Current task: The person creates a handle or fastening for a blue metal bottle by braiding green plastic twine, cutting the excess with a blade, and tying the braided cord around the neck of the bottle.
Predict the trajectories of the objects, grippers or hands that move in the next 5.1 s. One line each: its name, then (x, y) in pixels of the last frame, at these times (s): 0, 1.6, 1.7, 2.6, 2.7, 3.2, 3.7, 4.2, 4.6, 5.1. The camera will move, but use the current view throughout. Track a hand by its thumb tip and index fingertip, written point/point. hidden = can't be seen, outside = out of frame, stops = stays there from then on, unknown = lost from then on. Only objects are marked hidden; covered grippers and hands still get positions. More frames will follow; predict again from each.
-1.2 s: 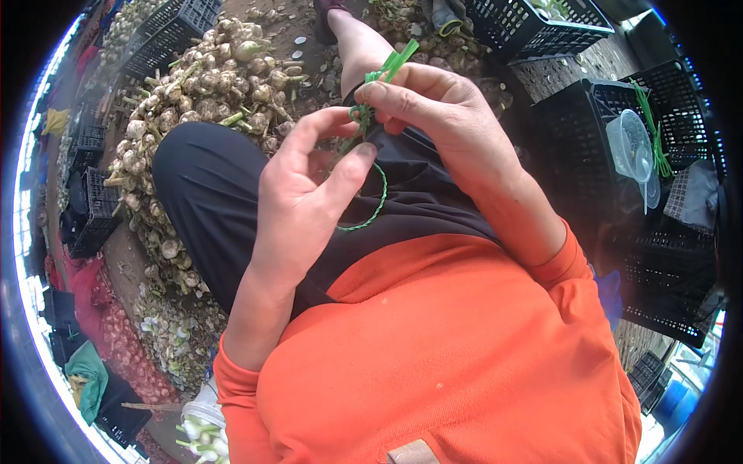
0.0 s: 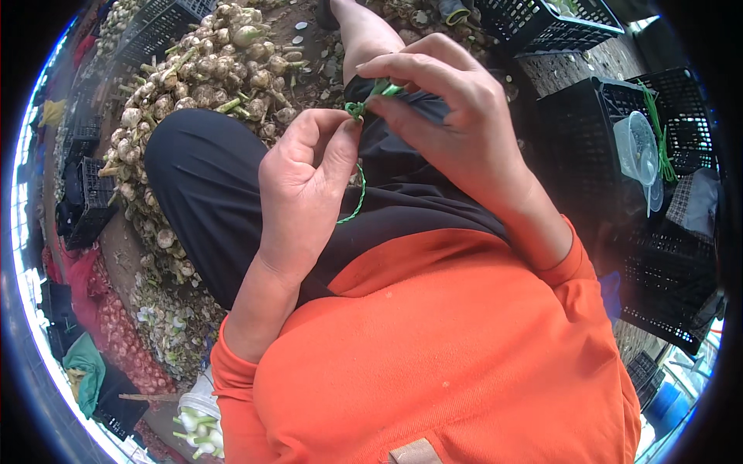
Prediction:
green braided twine loop: (359, 114) (372, 106) (363, 106) (336, 112) (338, 112) (345, 113) (373, 114) (333, 150) (331, 171) (342, 145)
left hand: (353, 122)/(357, 117) (361, 126)/(359, 126) (358, 126)/(354, 124) (322, 117)/(344, 108) (320, 116)/(346, 107) (334, 116)/(343, 106) (357, 125)/(370, 128) (310, 146)/(325, 133) (293, 155)/(298, 162) (322, 167)/(338, 165)
right hand: (384, 98)/(365, 62) (408, 69)/(410, 58) (407, 61)/(409, 50) (378, 93)/(363, 74) (372, 91)/(357, 78) (368, 103)/(362, 83) (394, 65)/(383, 77) (371, 158)/(351, 156) (390, 176)/(373, 192) (395, 161)/(379, 177)

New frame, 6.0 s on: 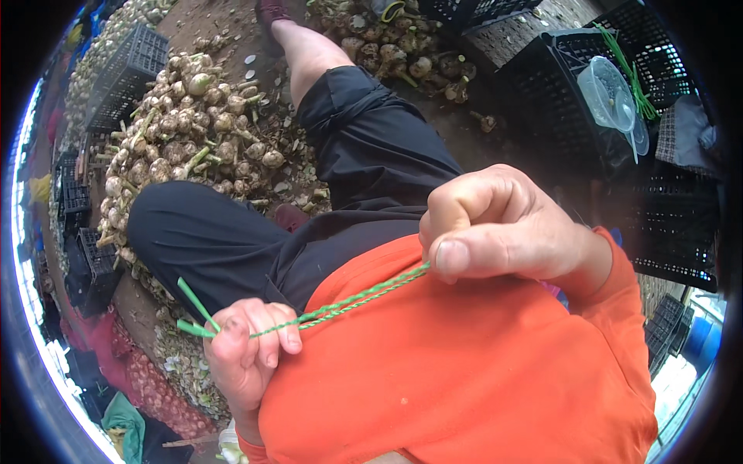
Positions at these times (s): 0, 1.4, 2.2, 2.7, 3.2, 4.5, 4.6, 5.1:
green braided twine loop: (319, 313) (274, 267) (280, 300) (283, 240) (283, 243) (272, 231) (254, 238) (314, 163)
left hand: (226, 312)/(257, 361) (186, 242)/(223, 274) (198, 259)/(213, 297) (238, 283)/(225, 223) (274, 263)/(295, 230) (196, 244)/(211, 217) (159, 244)/(172, 225) (175, 132)/(196, 102)
right hand: (425, 252)/(493, 259) (301, 251)/(321, 275) (326, 298)/(387, 290) (317, 274)/(368, 264) (317, 283)/(328, 268) (350, 232)/(366, 213) (380, 253)/(385, 232) (448, 225)/(420, 209)

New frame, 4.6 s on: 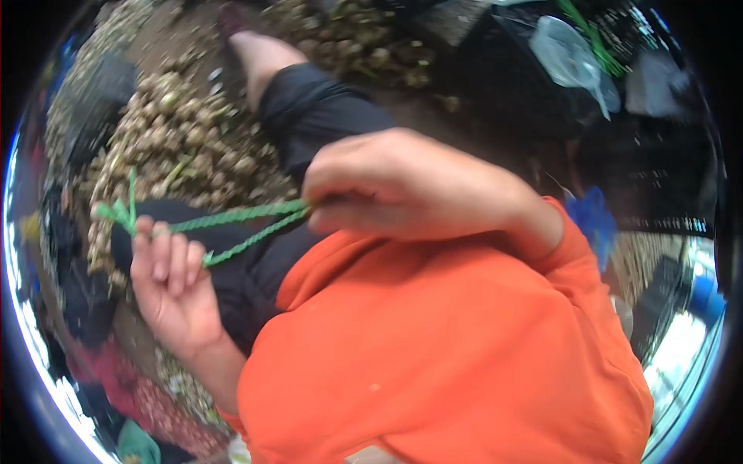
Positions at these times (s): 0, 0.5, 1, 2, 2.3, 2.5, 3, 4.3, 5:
green braided twine loop: (209, 220) (254, 145) (228, 199) (189, 199) (186, 204) (188, 208) (203, 222) (240, 218) (214, 180)
cleaver with wooden handle: hidden hidden hidden hidden (359, 53) outside (240, 143) (277, 170) (271, 145)
left hand: (133, 239)/(143, 220) (140, 137)/(157, 110) (136, 170)/(144, 152) (158, 194)/(168, 182) (158, 196)/(166, 181) (164, 197)/(167, 184) (178, 214)/(187, 198) (216, 210)/(208, 184) (214, 207)/(209, 179)
right hand: (323, 221)/(329, 201) (389, 185)/(364, 177) (395, 113)/(368, 109) (337, 112)/(345, 110) (360, 70)/(373, 70) (366, 28)/(363, 31) (275, 137)/(256, 128) (319, 141)/(291, 134) (321, 103)/(282, 97)

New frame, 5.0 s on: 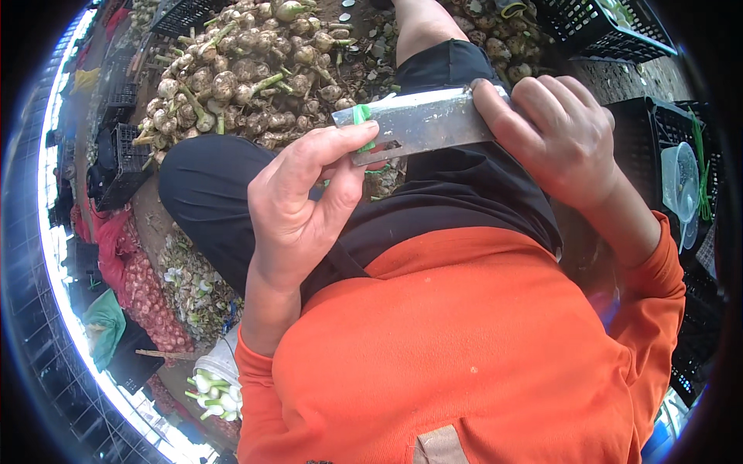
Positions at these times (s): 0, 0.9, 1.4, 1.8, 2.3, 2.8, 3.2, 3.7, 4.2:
green braided twine loop: (363, 130) (302, 122) (333, 98) (350, 100) (373, 121) (485, 155) (446, 117) (424, 149) (399, 144)
cleaver with wooden handle: (430, 121) (543, 74) hidden hidden hidden (521, 100) stops
left hand: (347, 158)/(358, 126) (317, 132)/(302, 95) (343, 106)/(352, 93) (350, 109)/(365, 102) (365, 131)/(389, 107) (457, 189)/(470, 168) (439, 140)/(442, 140) (424, 132)/(460, 110) (399, 160)/(434, 77)
right hand: (508, 117)/(483, 90) (548, 102)/(554, 77) (514, 89)/(528, 73) (526, 96)/(537, 80) (553, 76)/(551, 65) (508, 202)/(509, 184) (581, 248)/(571, 232) (513, 297)/(518, 291) (480, 312)/(490, 305)

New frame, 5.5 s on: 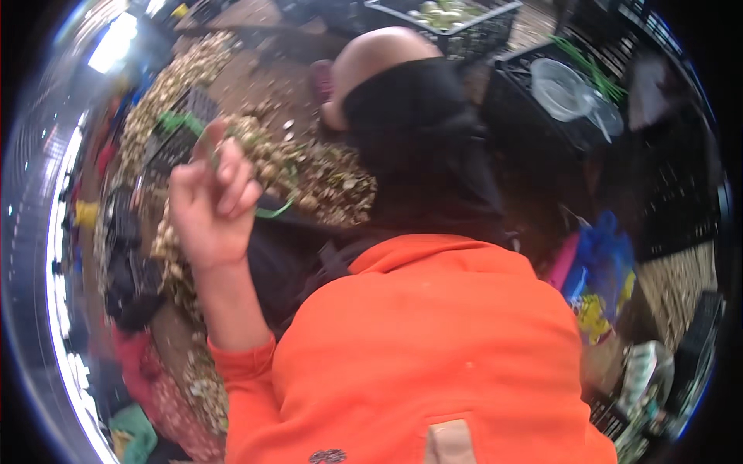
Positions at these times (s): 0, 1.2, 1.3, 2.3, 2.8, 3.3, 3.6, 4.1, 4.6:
green braided twine loop: (232, 162) (358, 88) (373, 82) (427, 102) (450, 73) (440, 59) (443, 59) (424, 87) (416, 58)
blue metal bottle: hidden hidden hidden hidden hidden hidden hidden (695, 299) (689, 106)
left hand: (198, 160)/(225, 113) (325, 92)/(331, 108) (335, 96)/(351, 99) (392, 55)/(407, 55) (435, 45)/(441, 53) (444, 61)/(443, 62) (446, 63)/(447, 64) (413, 69)/(419, 67) (455, 121)/(449, 60)
right hand: (493, 304)/(494, 298) (424, 87)/(408, 97) (438, 86)/(420, 98) (677, 261)/(673, 257) (681, 236)/(689, 255) (678, 217)/(681, 230) (681, 230)/(683, 245) unknown

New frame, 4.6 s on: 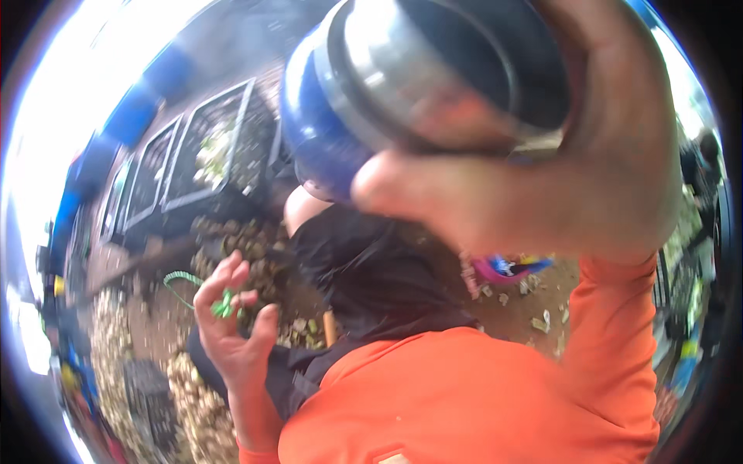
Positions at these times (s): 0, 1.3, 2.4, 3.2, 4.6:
green braided twine loop: (207, 299) (225, 353) (212, 379) (215, 406) (206, 386)
blue metal bottle: (377, 99) (219, 336) (209, 341) (222, 359) (217, 344)
left hand: (273, 306)/(224, 268) (257, 337)/(239, 330) (229, 352)/(208, 355) (212, 388)/(228, 397) (223, 364)/(231, 374)
right hand: (357, 169)/(386, 60) (190, 346)/(205, 324) (240, 367)/(233, 364) (247, 280)/(246, 273) (288, 200)/(283, 188)

